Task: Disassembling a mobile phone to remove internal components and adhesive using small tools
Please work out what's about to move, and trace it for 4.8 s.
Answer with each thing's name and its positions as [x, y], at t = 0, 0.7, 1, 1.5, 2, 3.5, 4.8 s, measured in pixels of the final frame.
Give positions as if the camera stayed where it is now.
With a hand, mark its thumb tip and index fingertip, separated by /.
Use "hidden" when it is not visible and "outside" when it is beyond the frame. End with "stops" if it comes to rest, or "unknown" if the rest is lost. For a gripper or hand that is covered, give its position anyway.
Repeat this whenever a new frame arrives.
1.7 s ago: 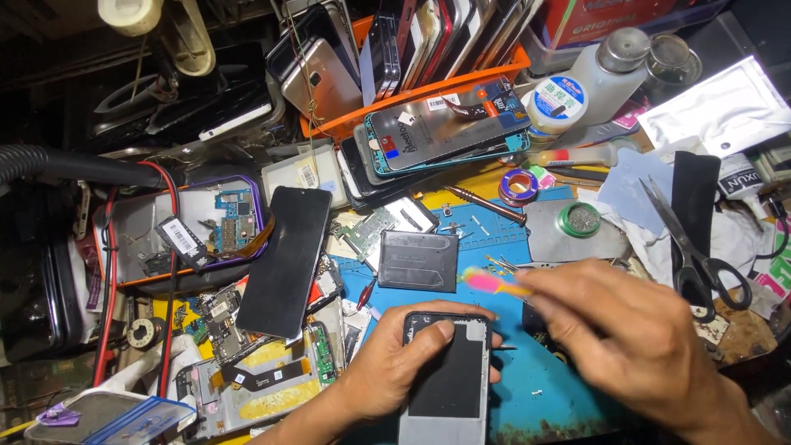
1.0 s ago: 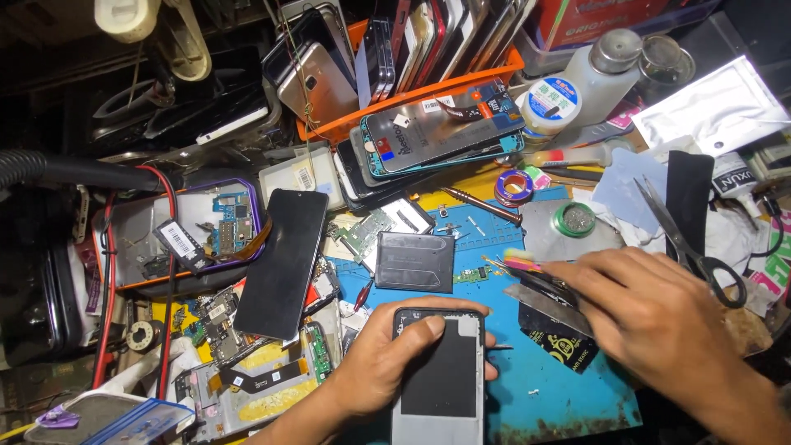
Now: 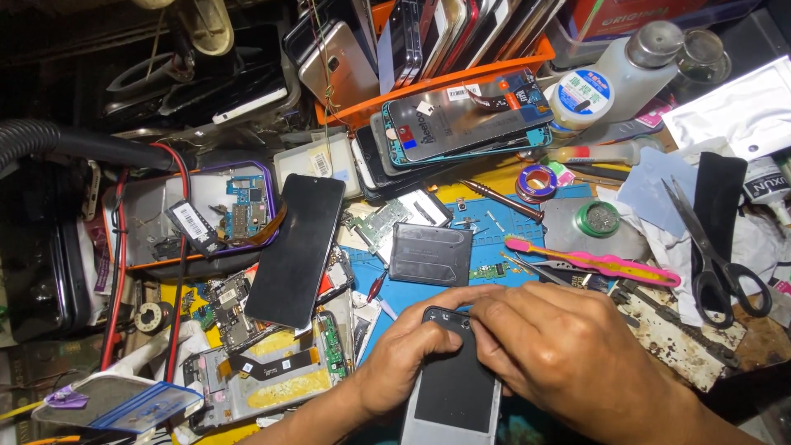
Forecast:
gray phone frame with black panel: [455, 386] [454, 381] [451, 378] [438, 356] [445, 368] [454, 377] [455, 378]
flat metal blade: hidden hidden hidden [548, 297] [546, 299] [504, 324] [506, 326]
left hand: [455, 336]/[501, 292] [453, 321]/[500, 285] [453, 320]/[499, 286] [425, 280]/[455, 263] [442, 293]/[471, 282] [445, 300]/[492, 304] [446, 299]/[499, 306]
right hand: [469, 323]/[488, 327] [495, 321]/[488, 319] [491, 315]/[483, 318] [557, 306]/[545, 291] [560, 313]/[572, 305] [523, 352]/[507, 320] [518, 353]/[510, 323]

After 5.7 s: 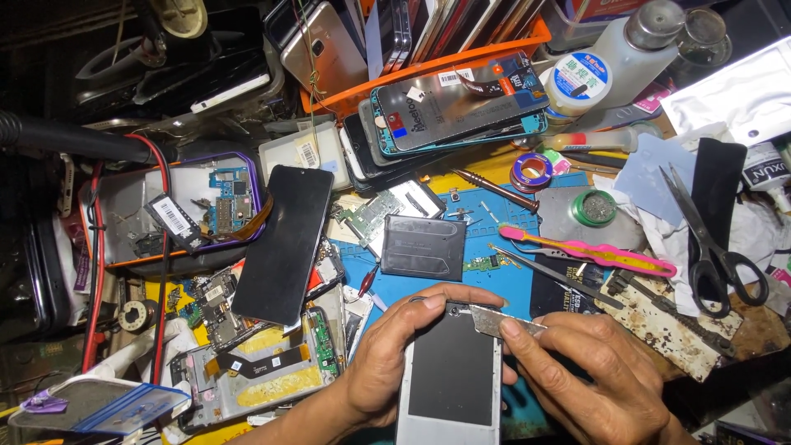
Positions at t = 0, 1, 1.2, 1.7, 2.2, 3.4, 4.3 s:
flat metal blade: [507, 324] [505, 323] [504, 322] [502, 320] [498, 319] [501, 319] [533, 301]
left hand: [443, 299]/[497, 305] [462, 310]/[474, 301] [463, 308]/[474, 301] [460, 306]/[464, 294] [460, 305]/[460, 286] [459, 311]/[456, 297] [456, 306]/[455, 296]
right hand: [517, 353]/[510, 321] [525, 345]/[518, 320] [524, 342]/[514, 319] [522, 338]/[513, 317] [524, 347]/[509, 321] [524, 347]/[512, 321] [543, 320]/[538, 297]

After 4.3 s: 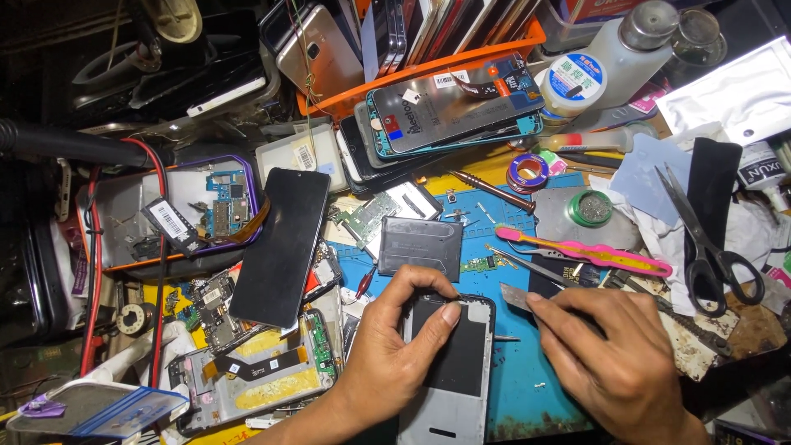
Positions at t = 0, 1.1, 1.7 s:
right hand: [540, 321]/[534, 298] [463, 294]/[474, 325] [507, 299]/[519, 311]

